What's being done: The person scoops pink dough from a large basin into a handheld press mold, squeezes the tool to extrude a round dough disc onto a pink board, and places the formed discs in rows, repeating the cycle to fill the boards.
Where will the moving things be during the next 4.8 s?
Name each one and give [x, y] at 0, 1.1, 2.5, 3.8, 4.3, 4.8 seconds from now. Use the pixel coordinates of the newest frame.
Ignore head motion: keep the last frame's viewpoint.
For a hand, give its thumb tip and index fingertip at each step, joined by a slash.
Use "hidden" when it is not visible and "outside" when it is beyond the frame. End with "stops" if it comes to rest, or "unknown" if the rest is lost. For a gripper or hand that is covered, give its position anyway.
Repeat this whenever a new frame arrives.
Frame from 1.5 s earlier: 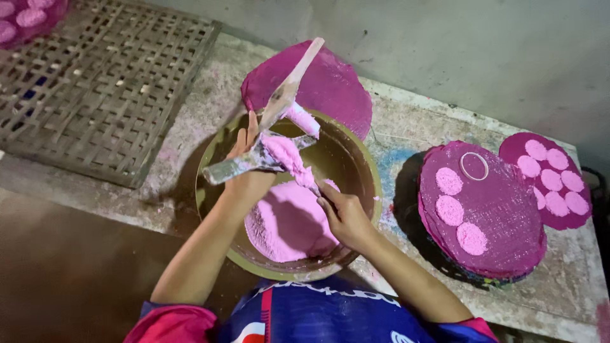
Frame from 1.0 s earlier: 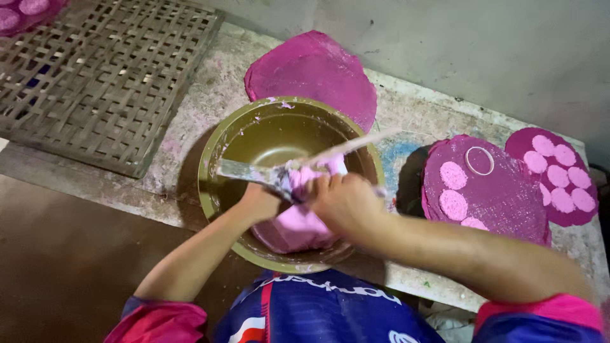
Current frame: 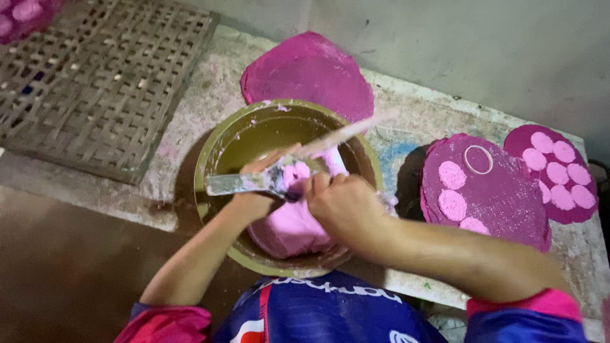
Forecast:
metal press mold with brass barrel: [278, 181] [246, 150] [522, 294] [480, 288] [460, 272] [517, 225]
wooden-handled press plunger: [319, 146] [264, 95] [553, 276] [498, 265] [483, 252] [557, 239]
small metal dough spatula: hidden [298, 186] [289, 212] stops
left hand: [300, 189]/[298, 152] [265, 148]/[234, 105] [540, 290]/[537, 272] [483, 288]/[489, 270] [469, 274]/[476, 260] [513, 236]/[519, 222]
right hand: [327, 199]/[327, 189] [310, 206]/[303, 189] outside outside outside [582, 289]/[525, 262]

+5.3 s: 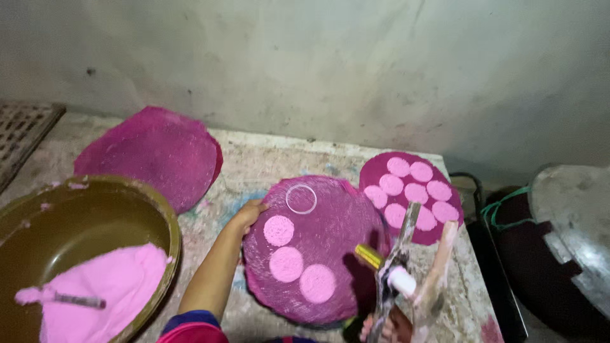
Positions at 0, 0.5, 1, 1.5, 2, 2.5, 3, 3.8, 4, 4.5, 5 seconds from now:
metal press mold with brass barrel: [386, 272] [352, 255] [331, 260] [280, 261] [267, 252] [263, 238] [272, 240] [310, 224] [330, 224] [325, 224] [276, 218]
wooden-handled press plunger: [431, 291] [393, 280] [368, 273] [308, 240] [281, 232] [281, 226] [288, 224] [340, 223] [361, 227] [350, 225] [287, 201]
thin white ring mold: [301, 199] [301, 199] [275, 254] [266, 252] [266, 252] [266, 252] [266, 252] [274, 251] [276, 251] [279, 220] [278, 221]
round pink mesh tray with dough discs: [315, 248] [304, 252] [302, 240] [302, 240] [302, 240] [302, 240] [302, 240] [302, 240] [302, 240] [306, 244] [314, 249]
left hand: [275, 201]/[282, 201] [266, 276]/[244, 250] [281, 276]/[276, 249] [237, 208]/[250, 199] [225, 201]/[232, 199] [226, 186]/[233, 187] [234, 189]/[242, 189] [275, 268]/[276, 230] [277, 275]/[280, 227] [286, 215]/[283, 183] [224, 167]/[240, 176]
right hand: [384, 327]/[368, 285] [359, 329]/[352, 281] [351, 323]/[342, 291] [334, 257]/[326, 282] [297, 243]/[304, 282] [294, 240]/[301, 256] [302, 239]/[314, 262] [350, 252]/[327, 263] [370, 254]/[339, 254] [360, 248]/[336, 265] [302, 210]/[317, 235]

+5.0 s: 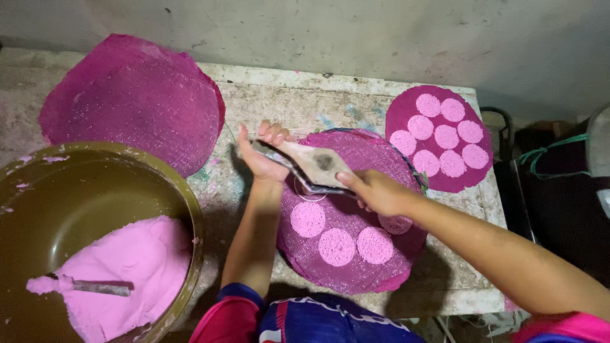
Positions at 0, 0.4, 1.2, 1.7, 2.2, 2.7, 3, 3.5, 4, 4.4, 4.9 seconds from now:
metal press mold with brass barrel: [310, 184] [314, 180] [310, 172] [299, 172] [418, 198] [385, 301] outside outside outside outside outside
wooden-handled press plunger: [321, 164] [328, 164] [321, 154] [315, 161] [439, 199] [410, 291] outside outside outside outside outside
thin white ring mold: [311, 188] [311, 188] [311, 188] [311, 188] [313, 182] [353, 202] [353, 202] [353, 202] [353, 202] [353, 202] hidden
left hand: [239, 124]/[262, 135] [252, 127]/[269, 138] [247, 117]/[264, 127] [240, 120]/[264, 120] [325, 200]/[302, 157] [389, 292]/[404, 255] outside outside outside outside outside
right hand: [342, 175]/[356, 199] [344, 176]/[361, 189] [340, 167]/[350, 175] [339, 175]/[343, 177] [455, 243]/[425, 236] [429, 329]/[435, 307] outside/[417, 339] outside [79, 283]/[63, 256] [74, 263]/[87, 258] [66, 310]/[93, 298]

